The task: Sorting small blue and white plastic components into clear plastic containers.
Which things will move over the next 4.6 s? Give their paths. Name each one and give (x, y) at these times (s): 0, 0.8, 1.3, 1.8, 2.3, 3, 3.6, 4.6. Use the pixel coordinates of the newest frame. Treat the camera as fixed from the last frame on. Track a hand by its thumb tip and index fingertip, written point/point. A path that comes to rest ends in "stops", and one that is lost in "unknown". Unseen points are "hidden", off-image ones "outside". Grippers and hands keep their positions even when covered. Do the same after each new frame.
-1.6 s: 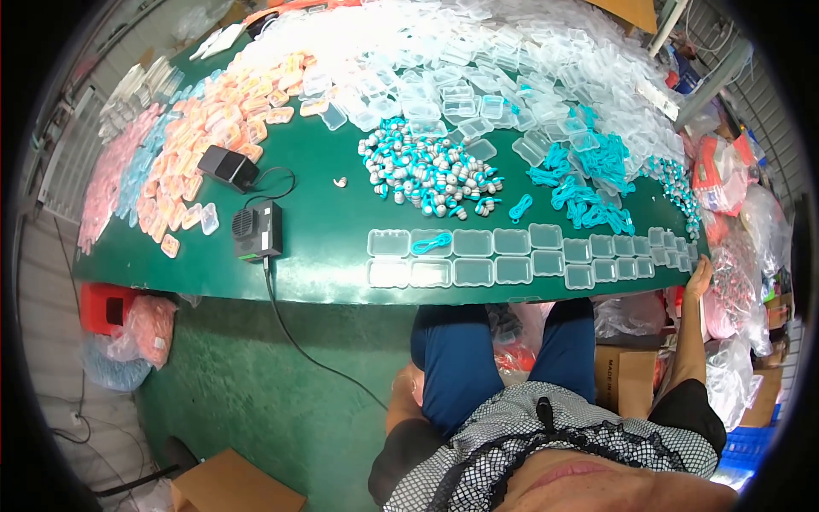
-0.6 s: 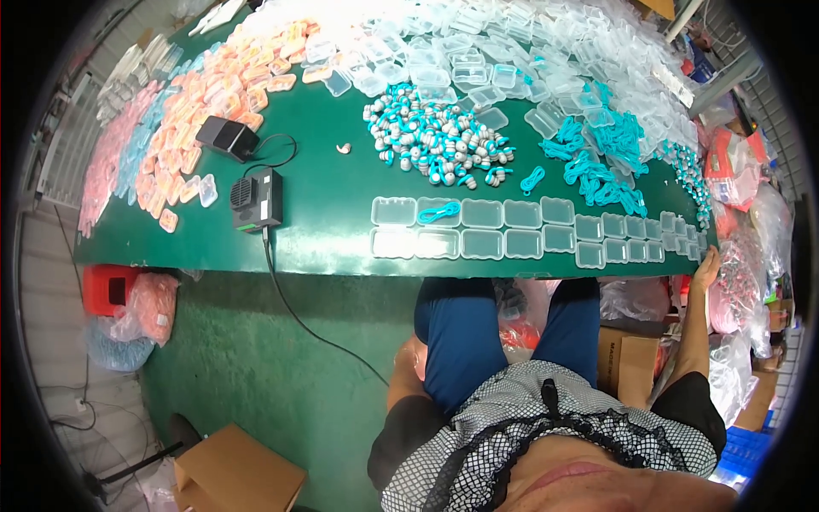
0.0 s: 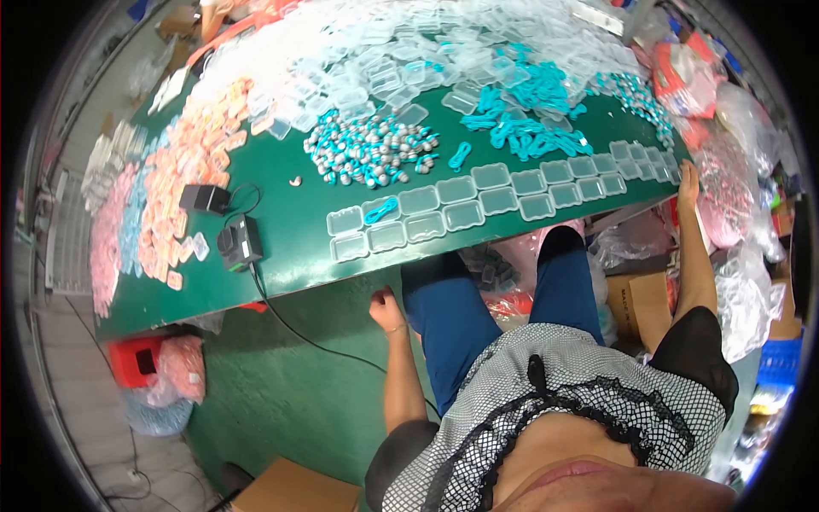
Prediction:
bunch of teal cords: (514, 134) (514, 134) (516, 117) (512, 102) (573, 120) (607, 133) (632, 150) (631, 149)
coiled teal cord: hidden hidden hidden hidden (571, 125) (672, 144) (666, 172) (675, 177)
left hand: (388, 291)/(392, 295) (518, 157)/(505, 115) (500, 138)/(503, 116) (495, 91)/(492, 82) (550, 98)/(544, 92) (581, 115)/(580, 109) (607, 132)/(604, 125) (610, 128)/(610, 126)
right hand: (686, 166)/(685, 160) (679, 167)/(683, 160) (677, 166)/(681, 158) (678, 159)/(684, 145) (571, 138)/(571, 117) (670, 155)/(674, 145) (671, 175)/(669, 166) (645, 151)/(647, 139)

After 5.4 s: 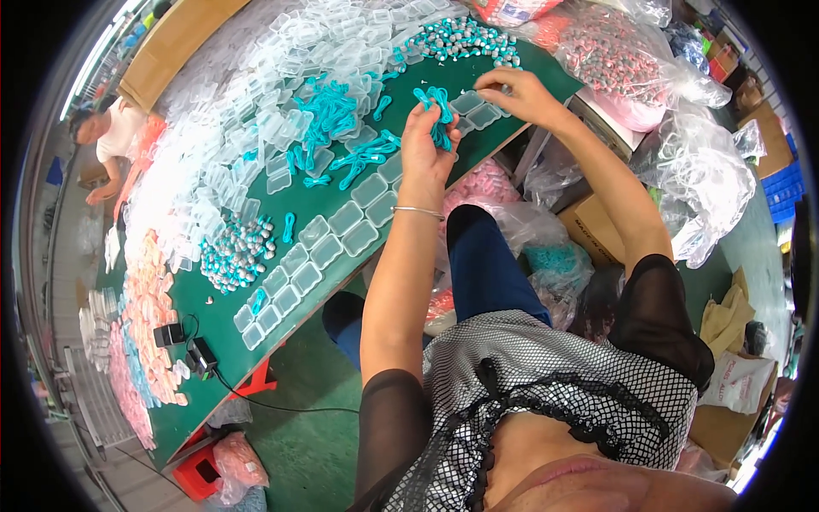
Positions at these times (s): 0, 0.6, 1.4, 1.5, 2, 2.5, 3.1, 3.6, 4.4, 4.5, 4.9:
bunch of teal cords: (439, 119) (433, 131) (429, 139) (418, 142) (407, 152) (408, 151) (393, 158) (394, 163) (368, 176) (363, 179) (331, 200)
coiled teal cord: hidden hidden (446, 105) (448, 98) (451, 132) hidden hidden hidden hidden hidden hidden
coiled teal cord: hidden hidden hidden hidden hidden hidden hidden hidden hidden (364, 184) (379, 201)
left hand: (432, 105)/(429, 99) (427, 113)/(422, 106) (427, 119)/(430, 113) (418, 121)/(420, 116) (406, 131)/(406, 125) (423, 146)/(421, 142) (389, 150)/(390, 138) (384, 143)/(391, 137) (353, 163)/(346, 142) (351, 166)/(341, 144) (319, 186)/(312, 169)
right hand: (482, 98)/(477, 90) (488, 107)/(480, 97) (442, 99)/(436, 95) (446, 104)/(439, 93) (462, 131)/(452, 123) (429, 140)/(415, 130) (446, 155)/(442, 150) (409, 166)/(399, 151) (385, 181)/(378, 169) (375, 185)/(366, 169) (398, 192)/(387, 188)

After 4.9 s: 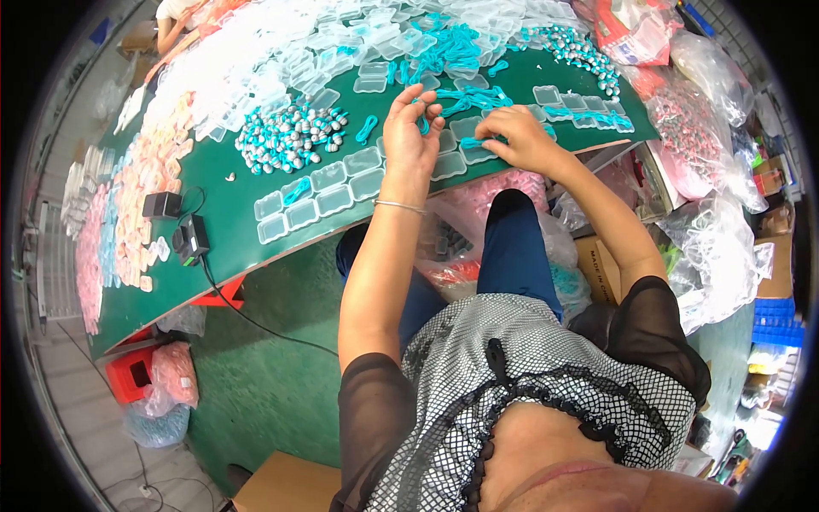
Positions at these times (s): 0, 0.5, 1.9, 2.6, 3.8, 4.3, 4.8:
bunch of teal cords: (473, 99) (473, 99) (473, 99) (398, 92) (261, 210) (253, 227) (231, 246)
coiled teal cord: hidden (429, 129) (445, 159) (445, 159) hidden hidden hidden
left hand: (421, 102)/(417, 86) (427, 107)/(428, 94) (413, 101)/(426, 90) (408, 87)/(405, 84) (346, 144)/(342, 139) (344, 151)/(340, 144) (313, 162)/(310, 142)
right hand: (489, 144)/(483, 136) (463, 142)/(459, 128) (484, 100)/(479, 89) (444, 97)/(431, 82) (418, 154)/(408, 147) (407, 155)/(399, 146) (384, 170)/(373, 159)

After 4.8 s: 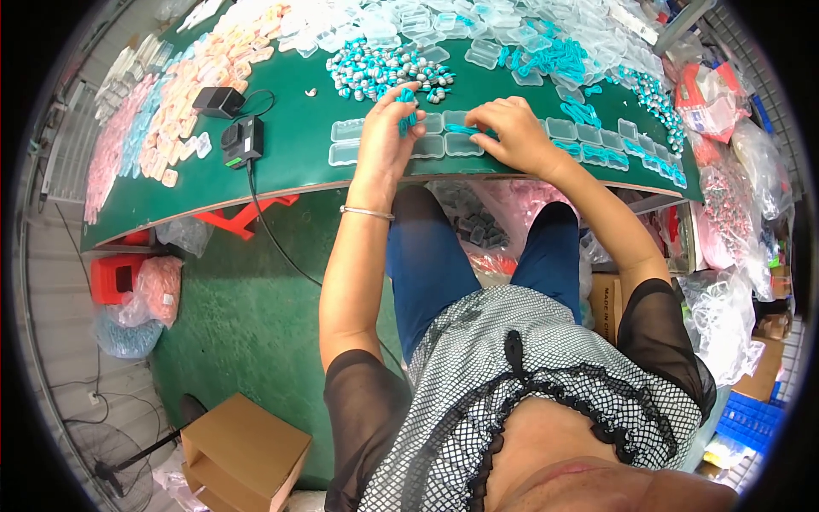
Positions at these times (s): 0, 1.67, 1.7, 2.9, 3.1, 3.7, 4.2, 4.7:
coiled teal cord: (385, 126) (385, 126) (385, 126) (378, 145) stops
coiled teal cord: hidden (356, 122) (358, 124) (350, 144) stops
left hand: (418, 103)/(417, 85) (371, 124)/(374, 110) (374, 126)/(377, 111) (352, 148)/(351, 138) (351, 148)/(349, 140) (345, 145)/(348, 141) (346, 153)/(343, 134) (348, 150)/(343, 134)
right hand: (478, 138)/(473, 123) (438, 144)/(434, 138) (438, 143)/(434, 138) (398, 147)/(390, 139) (395, 147)/(390, 139) (398, 143)/(396, 137) stops

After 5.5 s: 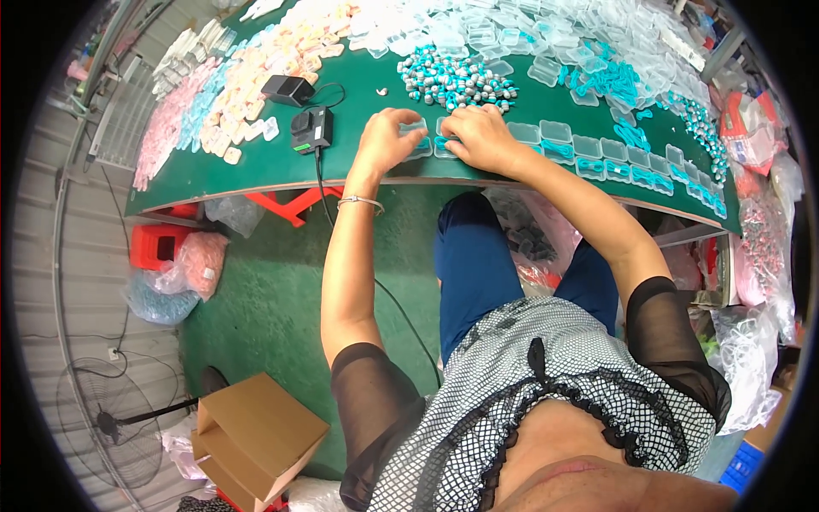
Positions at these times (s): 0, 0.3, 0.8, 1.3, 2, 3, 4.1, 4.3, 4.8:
teal and white earplug: hidden hidden (413, 97) (411, 106) (421, 103) (413, 96) (406, 149) stops
teal and white earplug: hidden hidden hidden hidden hidden (668, 108) (418, 147) stops
left hand: (419, 132)/(413, 118) (408, 100)/(410, 91) (402, 102)/(400, 95) (400, 107)/(393, 99) (413, 112)/(407, 106) (404, 103)/(401, 100) (403, 155)/(402, 148) (402, 156)/(399, 149) (417, 115)/(413, 103)
right hand: (450, 147)/(447, 135) (483, 141)/(481, 129) (639, 133)/(638, 128) (690, 134)/(702, 123) (682, 130)/(690, 117) (667, 116)/(664, 103) (427, 147)/(423, 145) (425, 151)/(421, 148) (454, 140)/(450, 135)

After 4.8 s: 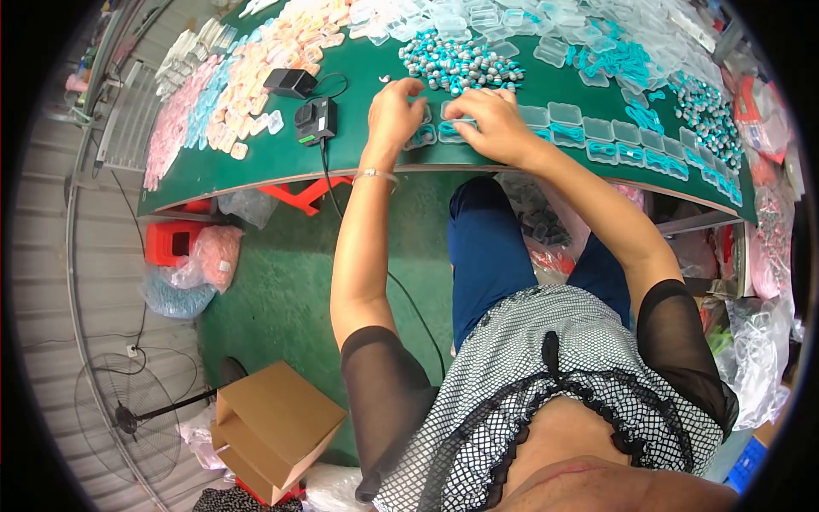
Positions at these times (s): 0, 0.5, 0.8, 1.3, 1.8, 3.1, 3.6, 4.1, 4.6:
teal and white earplug: hidden (428, 87) (418, 96) (436, 104) (445, 129) (447, 129) (443, 134) (443, 134) hidden
teal and white earplug: hidden hidden (670, 102) (587, 118) (461, 129) (460, 131) (463, 134) (463, 134) hidden
left hand: (424, 100)/(419, 88) (420, 89)/(419, 84) (416, 98)/(414, 92) (432, 106)/(434, 101) (440, 131)/(440, 122) (442, 133)/(445, 124) (426, 103)/(424, 89) (410, 89)/(407, 85) (449, 91)/(444, 83)
right hand: (462, 124)/(457, 120) (669, 106)/(667, 99) (674, 113)/(673, 108) (590, 124)/(586, 114) (471, 135)/(471, 128) (470, 133)/(471, 131) (481, 126)/(480, 119) (670, 112)/(669, 108) (686, 118)/(686, 114)

